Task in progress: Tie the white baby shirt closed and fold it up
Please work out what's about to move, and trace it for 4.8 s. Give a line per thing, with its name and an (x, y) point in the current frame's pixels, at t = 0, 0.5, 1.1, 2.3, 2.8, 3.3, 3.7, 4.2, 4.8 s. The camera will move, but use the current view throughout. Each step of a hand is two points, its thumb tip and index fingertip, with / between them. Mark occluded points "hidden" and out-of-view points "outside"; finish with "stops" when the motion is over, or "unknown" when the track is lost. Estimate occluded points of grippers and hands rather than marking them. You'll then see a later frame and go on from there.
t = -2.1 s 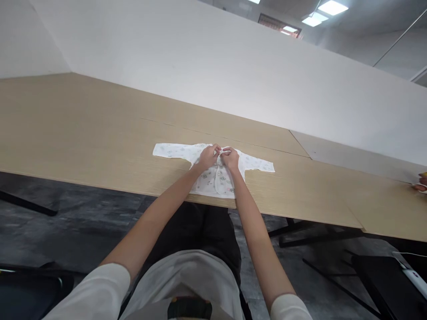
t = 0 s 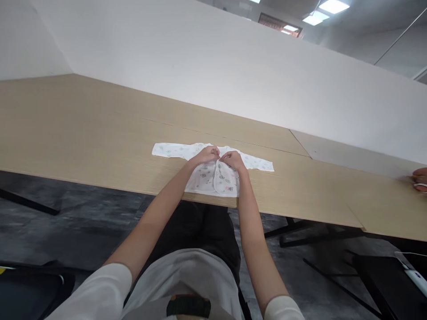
left hand: (219, 159)/(218, 156) (218, 168)/(220, 162) (217, 173)/(220, 164) (214, 152)/(215, 154) (217, 152)/(219, 153) (218, 151)/(220, 152) (219, 151)/(221, 152) (217, 151)/(219, 152) (216, 151)/(219, 150)
right hand: (220, 161)/(222, 161) (220, 174)/(224, 175) (218, 176)/(220, 173) (217, 155)/(220, 156) (223, 154)/(221, 156) (221, 154)/(220, 154) (218, 152)/(220, 155) (220, 153)/(219, 155) (221, 155)/(220, 155)

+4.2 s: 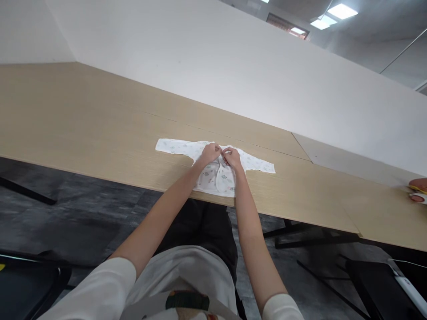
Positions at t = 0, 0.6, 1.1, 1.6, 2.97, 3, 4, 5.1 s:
left hand: (220, 150)/(222, 152) (219, 150)/(222, 149) (215, 156)/(217, 157) (219, 162)/(224, 162) (222, 160)/(222, 159) (222, 160)/(222, 158) (219, 166)/(221, 168) (219, 173)/(222, 169)
right hand: (222, 152)/(222, 154) (224, 154)/(223, 154) (225, 155)/(224, 160) (220, 163)/(228, 164) (222, 164)/(225, 164) (222, 164)/(225, 164) (219, 168)/(225, 170) (222, 175)/(223, 175)

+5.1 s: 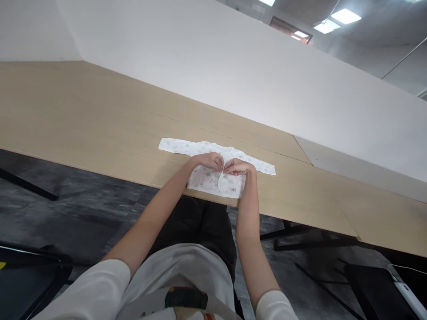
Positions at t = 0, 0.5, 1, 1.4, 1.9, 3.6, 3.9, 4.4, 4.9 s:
left hand: (220, 172)/(223, 169) (220, 172)/(224, 169) (218, 173)/(219, 165) (224, 161)/(224, 155) (205, 149)/(202, 142) (162, 143)/(166, 143) (163, 151)/(170, 146) (164, 151)/(170, 146) (220, 158)/(227, 153)
right hand: (223, 174)/(224, 174) (223, 175)/(227, 174) (220, 175)/(229, 174) (217, 189)/(218, 183) (254, 159)/(253, 156) unknown

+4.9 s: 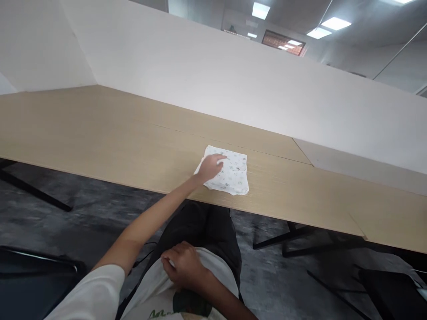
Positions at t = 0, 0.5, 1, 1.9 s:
left hand: (220, 163)/(226, 158) (235, 186)/(238, 182) (200, 175)/(206, 174) (202, 154)/(204, 150)
right hand: (157, 266)/(162, 264) (168, 258)/(168, 259) (251, 190)/(244, 184) (244, 165)/(245, 166)

